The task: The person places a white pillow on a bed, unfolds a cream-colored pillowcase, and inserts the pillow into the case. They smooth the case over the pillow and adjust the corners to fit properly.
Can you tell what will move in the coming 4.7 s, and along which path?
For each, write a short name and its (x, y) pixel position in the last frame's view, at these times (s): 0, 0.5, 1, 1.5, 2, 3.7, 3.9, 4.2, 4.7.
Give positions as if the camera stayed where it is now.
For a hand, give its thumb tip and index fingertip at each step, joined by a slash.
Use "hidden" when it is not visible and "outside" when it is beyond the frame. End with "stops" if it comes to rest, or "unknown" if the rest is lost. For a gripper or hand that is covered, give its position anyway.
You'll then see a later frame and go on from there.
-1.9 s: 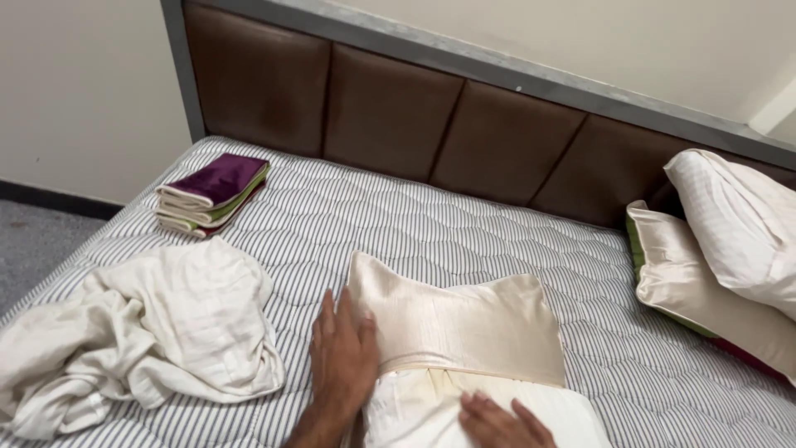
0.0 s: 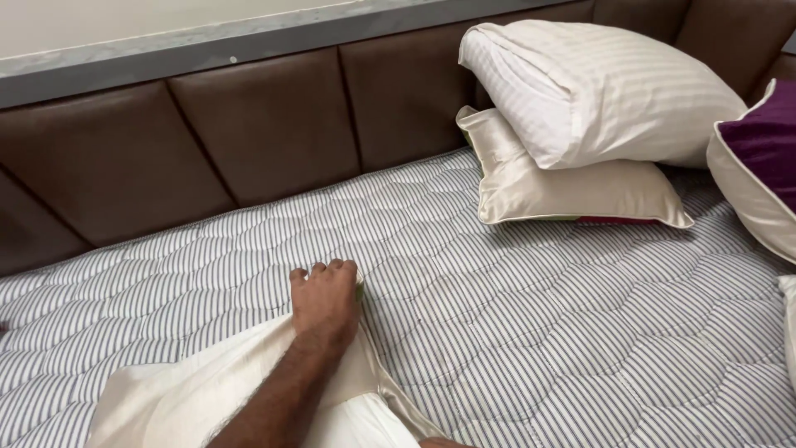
white pillow: (361, 426) (361, 426) (351, 430) outside outside hidden outside outside outside
cream satin pillowcase: (236, 380) (239, 384) (209, 393) (233, 378) (246, 379) (265, 381) (265, 371) stops
left hand: (352, 290)/(349, 276) (344, 289)/(340, 268) (306, 352)/(303, 320) outside/(176, 446) outside outside outside outside outside/(213, 438)

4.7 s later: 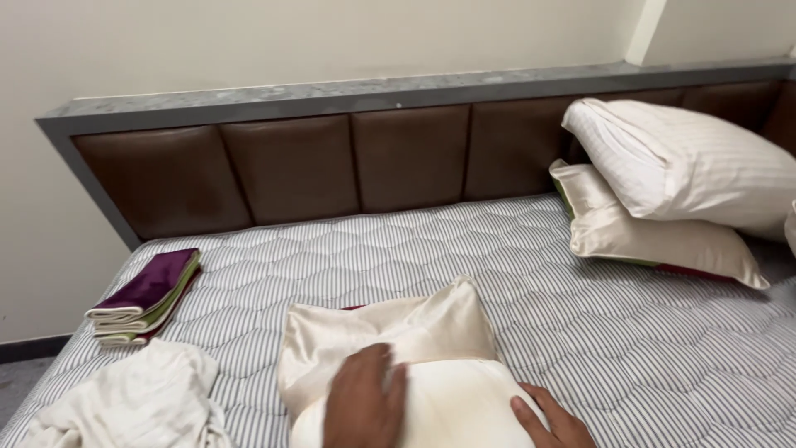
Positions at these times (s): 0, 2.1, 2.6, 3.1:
white pillow: (442, 408) hidden hidden (517, 339)
cream satin pillowcase: (388, 331) (354, 334) (308, 364) (305, 367)
left hand: (404, 370)/(387, 355) (289, 402)/(298, 422) (219, 376)/(229, 382) (266, 381)/(262, 381)

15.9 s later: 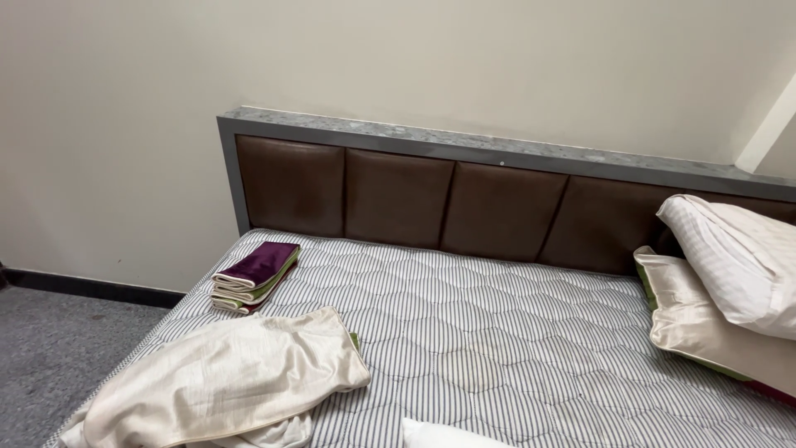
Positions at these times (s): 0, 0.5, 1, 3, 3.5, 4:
white pillow: (448, 437) (448, 437) (462, 415) (502, 405) (523, 385) (502, 384)
cream satin pillowcase: hidden hidden hidden outside (448, 445) (408, 442)

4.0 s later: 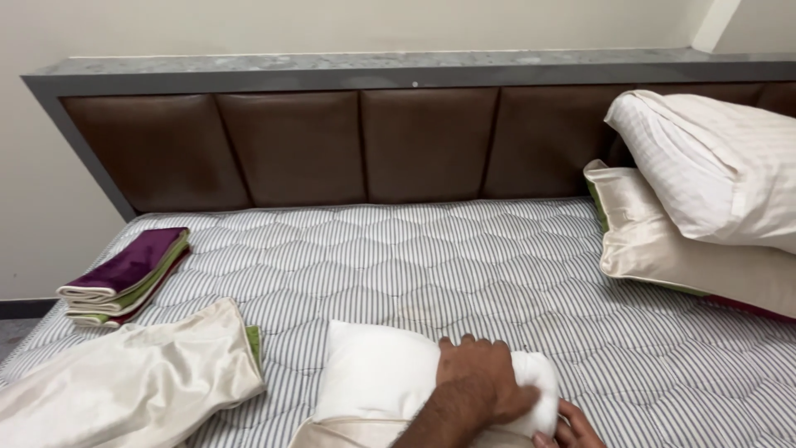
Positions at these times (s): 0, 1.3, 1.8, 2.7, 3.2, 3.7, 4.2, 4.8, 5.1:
white pillow: (429, 376) (417, 338) (450, 355) (389, 352) (392, 349) (391, 360) (410, 346) (421, 348) (408, 357)
cream satin pillowcase: (361, 436) (441, 421) (437, 442) outside (402, 445) outside (406, 438) (443, 438) outside
left hand: (537, 394)/(496, 372) (477, 309)/(465, 306) (479, 336)/(457, 300) outside/(308, 376) (323, 430)/(322, 393) (309, 407)/(319, 406) (327, 411)/(336, 404) (343, 432)/(342, 419) outside/(354, 394)
right hand: (535, 433)/(544, 401) (531, 411)/(521, 401) (538, 444)/(526, 420) (385, 417)/(376, 369) (328, 372)/(350, 340) (346, 361)/(356, 348) (381, 314)/(397, 312) (365, 336)/(390, 321) (359, 369)/(379, 327)

